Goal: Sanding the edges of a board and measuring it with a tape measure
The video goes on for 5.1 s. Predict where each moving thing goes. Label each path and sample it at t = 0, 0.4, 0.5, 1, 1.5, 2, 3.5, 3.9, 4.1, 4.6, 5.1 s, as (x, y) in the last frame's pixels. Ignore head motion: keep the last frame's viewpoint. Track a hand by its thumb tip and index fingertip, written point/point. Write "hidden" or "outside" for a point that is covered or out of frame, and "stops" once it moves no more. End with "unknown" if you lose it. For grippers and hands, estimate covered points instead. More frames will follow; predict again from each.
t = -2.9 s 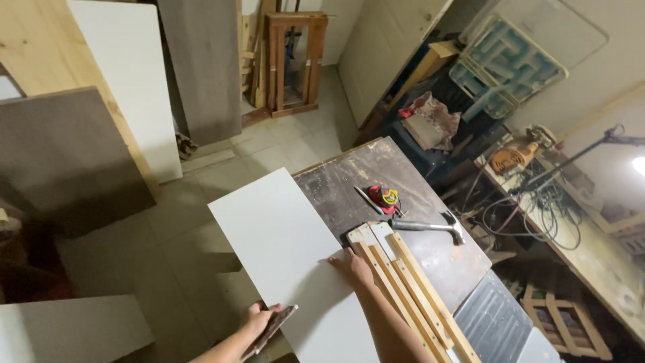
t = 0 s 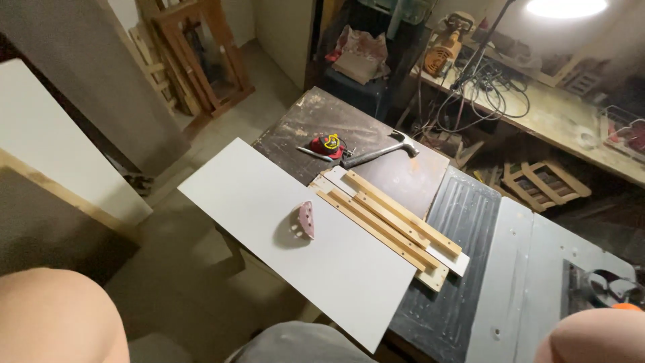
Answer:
folded reddish sanding disc: (304, 220) (304, 220) (304, 220) (304, 220) (304, 220) (304, 220) (304, 220) (305, 223) (309, 228) (420, 322) (333, 353)

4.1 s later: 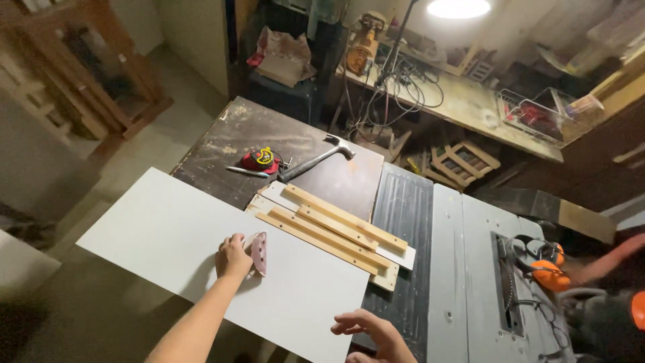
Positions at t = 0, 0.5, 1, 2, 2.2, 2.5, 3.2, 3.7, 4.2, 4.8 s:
white rectangular board: (227, 265) (227, 265) (227, 265) (243, 255) (238, 257) (246, 256) (242, 271) (242, 262) (230, 264) (221, 254)
folded reddish sanding disc: (258, 253) (385, 330) outside outside outside outside outside (309, 358) outside (279, 359)
left hand: (247, 248)/(244, 237) (363, 312)/(365, 314) outside outside outside/(294, 362) (306, 348)/(302, 350) (297, 345)/(295, 344) (302, 330)/(299, 338) outside (286, 339)/(282, 354)
right hand: (349, 348)/(336, 317) (380, 324)/(372, 310) (327, 344)/(324, 307) (348, 319)/(345, 293) (344, 301)/(341, 271) (349, 288)/(349, 269) (344, 301)/(345, 284) (342, 302)/(345, 291) (300, 240)/(293, 237) (254, 259)/(250, 238)

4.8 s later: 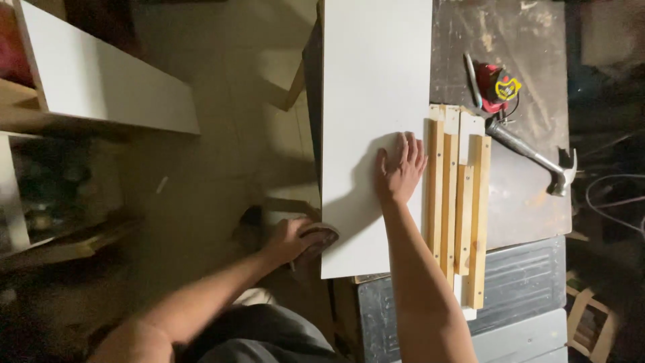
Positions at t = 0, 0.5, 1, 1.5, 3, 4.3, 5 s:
white rectangular board: (375, 116) (376, 125) (379, 129) (380, 131) (372, 140) (382, 114) (377, 103)
folded reddish sanding disc: (316, 242) (323, 160) (323, 171) (324, 174) (312, 224) (315, 214) (324, 159)
left hand: (328, 231)/(312, 235) (338, 158)/(319, 165) (341, 170)/(322, 170) (340, 186)/(323, 190) (321, 219)/(312, 217) (319, 213)/(306, 213) (336, 149)/(318, 153)

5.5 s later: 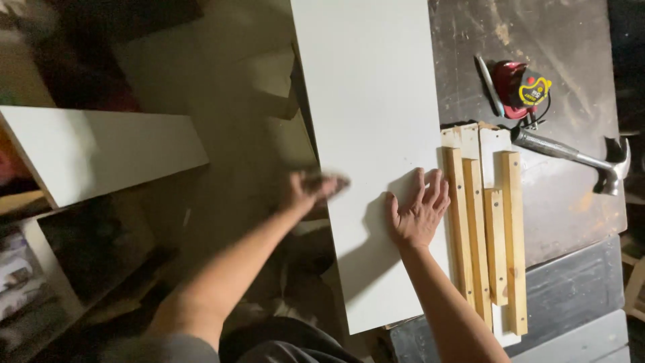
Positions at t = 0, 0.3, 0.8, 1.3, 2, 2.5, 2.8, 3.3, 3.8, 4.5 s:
white rectangular board: (377, 145) (381, 154) (386, 169) (375, 149) (374, 144) (374, 149) (373, 146) (372, 147) (375, 146) (385, 148)
folded reddish sanding disc: (326, 187) (335, 214) (289, 169) (323, 157) (303, 62) (308, 86) (295, 5) outside outside outside
left hand: (346, 180)/(336, 186) (342, 191)/(322, 199) (285, 174)/(274, 164) (334, 150)/(317, 147) (317, 48)/(309, 65) (325, 60)/(317, 70) outside/(296, 18) outside/(296, 3) outside outside
right hand: (388, 197)/(422, 170) (390, 196)/(423, 170) (399, 154)/(432, 136) (392, 92)/(435, 80) (386, 94)/(434, 81) (383, 95)/(435, 81) (384, 97)/(435, 82) (384, 97)/(434, 83) (384, 97)/(435, 83) (388, 93)/(436, 86)

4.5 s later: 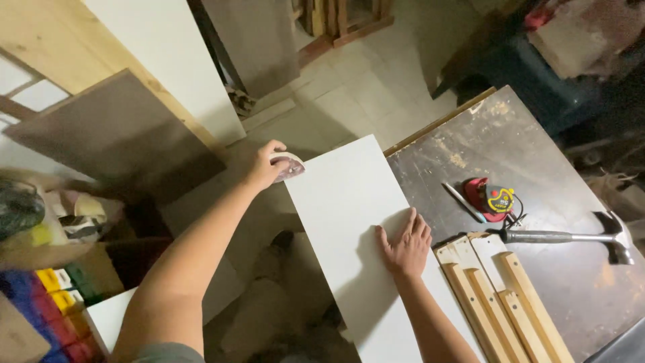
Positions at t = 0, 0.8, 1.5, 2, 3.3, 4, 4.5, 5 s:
white rectangular board: (388, 282) (386, 262) (398, 261) (396, 264) (387, 264) (389, 262) (392, 270) (391, 289)
folded reddish sanding disc: (287, 166) (323, 159) (321, 163) (330, 160) (225, 152) (318, 163) (372, 137) (402, 192)
left hand: (288, 163)/(287, 150) (318, 174)/(326, 155) (315, 177)/(325, 159) (326, 172)/(334, 154) (215, 161)/(220, 145) (303, 179)/(315, 162) (368, 145)/(376, 134) (384, 193)/(399, 187)
right hand: (377, 229)/(415, 211) (363, 202)/(402, 188) (360, 203)/(398, 187) (359, 203)/(398, 187) (235, 198)/(245, 198) (358, 199)/(393, 183) (357, 204)/(393, 186) (371, 296)/(405, 279)

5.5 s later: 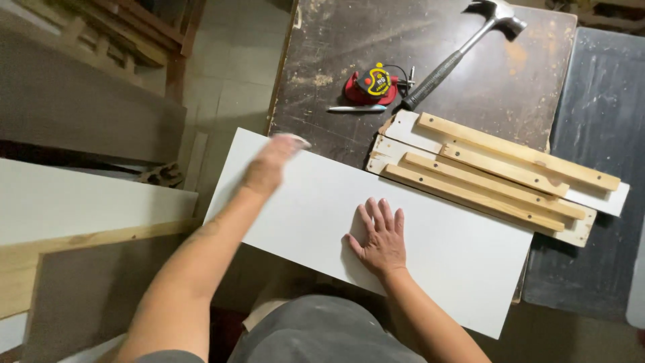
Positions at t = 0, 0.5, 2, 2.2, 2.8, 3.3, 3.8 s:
white rectangular board: (367, 230) (353, 226) (371, 257) (383, 260) (385, 260) (372, 259) (367, 254)
folded reddish sanding disc: (292, 143) (295, 155) (464, 239) (412, 215) (486, 250) (503, 261) (503, 259)
left hand: (282, 156)/(291, 143) (289, 172)/(291, 149) (452, 252)/(473, 237) (402, 239)/(427, 214) (483, 264)/(501, 255) (492, 273)/(511, 262) (493, 268)/(510, 259)
right hand: (347, 236)/(360, 206) (510, 302)/(510, 317) (465, 321)/(453, 309) (466, 321)/(455, 311) (462, 319)/(457, 320) (459, 317)/(451, 314) (459, 317)/(452, 314)

